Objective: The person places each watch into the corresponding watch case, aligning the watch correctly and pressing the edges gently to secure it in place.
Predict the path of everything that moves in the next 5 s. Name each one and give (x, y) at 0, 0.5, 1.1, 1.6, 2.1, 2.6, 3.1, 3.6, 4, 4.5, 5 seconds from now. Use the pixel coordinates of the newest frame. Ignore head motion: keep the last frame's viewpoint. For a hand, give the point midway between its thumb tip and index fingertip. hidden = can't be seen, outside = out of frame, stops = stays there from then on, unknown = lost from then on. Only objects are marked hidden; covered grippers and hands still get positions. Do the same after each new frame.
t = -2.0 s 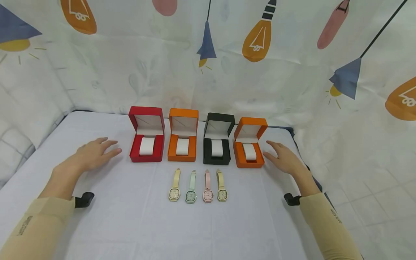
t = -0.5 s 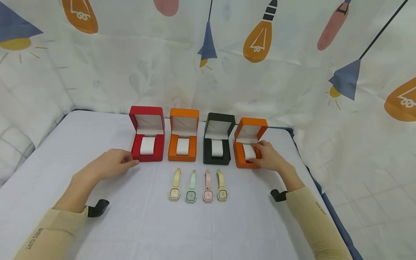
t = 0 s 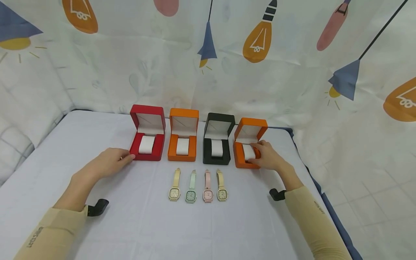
left hand: (124, 162) (121, 160) (121, 158) (141, 167) (162, 173) (167, 174) (168, 179) (169, 187) stops

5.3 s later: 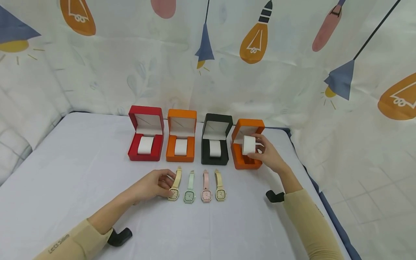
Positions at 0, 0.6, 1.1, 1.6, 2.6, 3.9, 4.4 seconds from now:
pale yellow wristwatch: (174, 193) (177, 185) (183, 176) (189, 170) (197, 168) (199, 170) (202, 167)
white watch cushion: (249, 145) (242, 146) (230, 148) (220, 153) (211, 162) stops
left hand: (168, 189) (170, 182) (175, 173) (181, 166) (189, 163) (191, 166) (195, 165)
right hand: (244, 145) (238, 146) (225, 147) (215, 153) (206, 162) stops

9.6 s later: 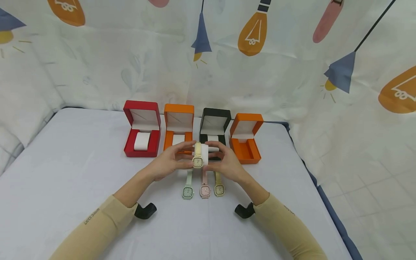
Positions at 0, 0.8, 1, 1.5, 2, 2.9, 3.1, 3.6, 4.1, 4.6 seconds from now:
pale yellow wristwatch: (198, 162) (201, 163) (202, 163) (201, 161) (200, 160) (203, 155) (204, 156) (206, 155) (206, 156) (214, 154)
white watch cushion: (201, 155) (200, 155) (201, 155) (201, 156) (200, 156) (204, 155) (205, 155) (206, 155) (206, 155) (214, 153)
left hand: (189, 155) (191, 155) (192, 156) (196, 162) (196, 160) (198, 155) stops
right hand: (197, 156) (197, 158) (197, 158) (197, 158) (197, 159) (199, 156) (200, 156) (201, 156) (202, 157) (210, 154)

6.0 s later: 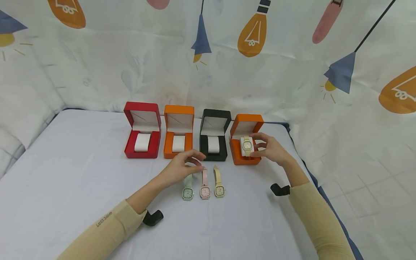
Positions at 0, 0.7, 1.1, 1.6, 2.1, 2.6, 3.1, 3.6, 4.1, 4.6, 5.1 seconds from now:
left hand: (197, 165) (197, 166) (198, 166) (201, 166) (203, 165) (209, 159) (219, 152) (228, 143) (236, 135) (239, 127) (240, 123)
right hand: (244, 146) (243, 147) (243, 148) (243, 147) (242, 149) (253, 142) (259, 124) (255, 115) (251, 117) stops

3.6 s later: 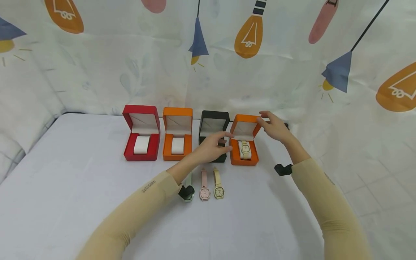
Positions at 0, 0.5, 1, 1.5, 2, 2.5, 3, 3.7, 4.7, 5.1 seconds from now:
left hand: (227, 143) (235, 135) (238, 128) (238, 124) (238, 122) (240, 123) (239, 126) (241, 132) (242, 140) (241, 146)
right hand: (253, 115) (249, 117) (249, 119) (249, 120) (251, 122) (251, 125) (252, 130) (252, 134) (250, 142) (249, 147)

